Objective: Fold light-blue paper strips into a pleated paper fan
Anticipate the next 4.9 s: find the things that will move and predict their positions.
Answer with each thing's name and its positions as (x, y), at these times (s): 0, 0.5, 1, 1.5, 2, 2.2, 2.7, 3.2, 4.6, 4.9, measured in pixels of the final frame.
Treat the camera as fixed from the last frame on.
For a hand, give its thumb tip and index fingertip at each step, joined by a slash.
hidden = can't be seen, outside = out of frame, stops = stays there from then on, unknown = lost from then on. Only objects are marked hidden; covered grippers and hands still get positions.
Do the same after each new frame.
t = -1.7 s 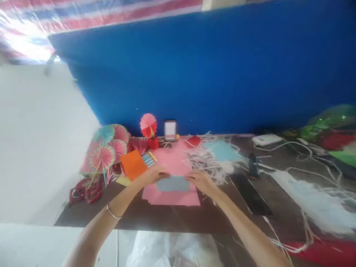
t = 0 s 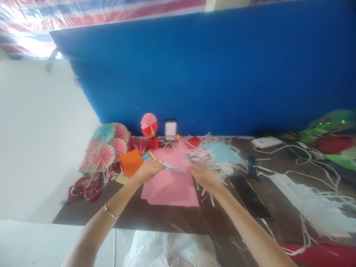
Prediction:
light-blue paper with yellow and red borders: (175, 168) (172, 175) (172, 174) (172, 174) (171, 173) (172, 173) (172, 173) (174, 176) (171, 185) (171, 185)
left hand: (162, 171)/(165, 171) (159, 180)/(162, 181) (160, 177)/(159, 179) (160, 178)/(159, 177) (165, 181)/(166, 182) (162, 184)/(168, 181) (161, 182)/(168, 179) (163, 174)/(164, 177) unknown
right hand: (190, 171)/(186, 173) (185, 183)/(184, 186) (184, 179)/(185, 182) (185, 179)/(186, 180) (179, 181)/(176, 181) (181, 187)/(172, 180) (186, 185)/(176, 180) (184, 175)/(179, 176) (184, 178)/(182, 181) (185, 178)/(183, 182)

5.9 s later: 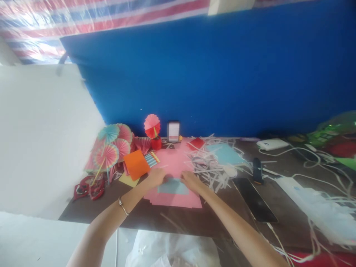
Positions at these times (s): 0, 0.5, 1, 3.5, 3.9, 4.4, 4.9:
light-blue paper with yellow and red borders: (173, 186) (174, 188) (177, 178) (174, 179) (173, 179) (174, 178) (174, 183)
right hand: (181, 179)/(182, 179) (184, 180)/(184, 182) (186, 179)/(186, 182) (184, 182)/(185, 181) (184, 182)/(185, 185) (187, 181)/(185, 182) (187, 178)/(187, 181)

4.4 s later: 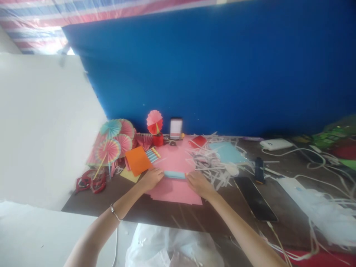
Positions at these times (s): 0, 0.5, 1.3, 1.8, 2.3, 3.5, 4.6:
left hand: (161, 177)/(163, 178) (164, 173)/(167, 173) (162, 180)/(161, 181) (161, 178)/(159, 181) (165, 179)/(165, 180) (173, 180)/(173, 180) (166, 182)/(167, 182)
right hand: (188, 178)/(186, 179) (187, 175)/(187, 178) (189, 180)/(188, 182) (185, 179)/(184, 179) (188, 178)/(187, 179) (185, 179)/(185, 182) (182, 183)/(179, 183)

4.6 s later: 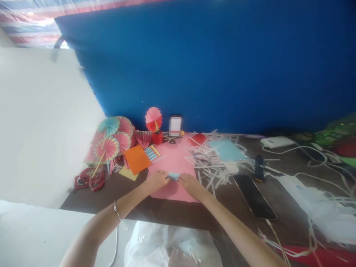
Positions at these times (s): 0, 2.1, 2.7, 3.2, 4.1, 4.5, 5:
left hand: (165, 180)/(166, 180) (168, 172)/(168, 172) (158, 172)/(165, 174) (160, 177)/(162, 178) (165, 173)/(169, 173) (164, 173)/(167, 174) (160, 177)/(160, 179)
right hand: (181, 181)/(179, 181) (181, 174)/(182, 171) (187, 177)/(183, 178) (188, 179)/(183, 179) (187, 173)/(183, 175) (187, 175)/(185, 178) (188, 177)/(187, 180)

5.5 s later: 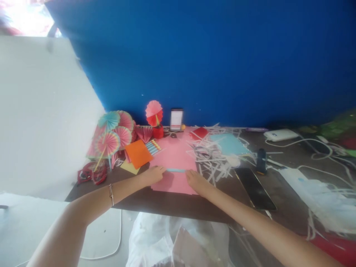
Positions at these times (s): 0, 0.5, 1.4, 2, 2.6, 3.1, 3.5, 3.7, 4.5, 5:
light-blue paper with yellow and red borders: (176, 171) (176, 170) (174, 155) (182, 160) (181, 161) (179, 158) (180, 159) (181, 158) (183, 159) (183, 162)
left hand: (160, 176)/(160, 178) (166, 169)/(165, 170) (169, 163)/(162, 163) (176, 165)/(175, 163) (173, 165)/(173, 163) (169, 161)/(165, 157) (171, 162)/(170, 158) (171, 162)/(172, 161) (174, 166)/(178, 165) (174, 164)/(173, 161)
right hand: (192, 176)/(187, 178) (190, 178)/(185, 178) (181, 173)/(183, 161) (180, 159)/(182, 160) (188, 155)/(189, 155) (191, 156)/(193, 155) (194, 155)/(195, 155) (190, 156)/(192, 154) (185, 159)/(186, 156) (189, 157)/(189, 157)

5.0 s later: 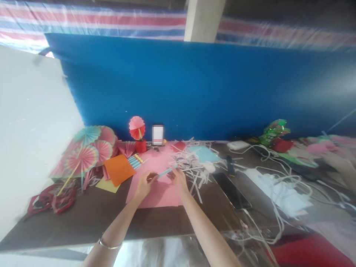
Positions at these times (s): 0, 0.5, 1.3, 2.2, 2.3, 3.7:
right hand: (171, 167)/(172, 168) (177, 165)/(177, 167) (173, 167)/(174, 167) (168, 169)/(170, 167) (168, 169)/(170, 167) (162, 176)/(163, 169)

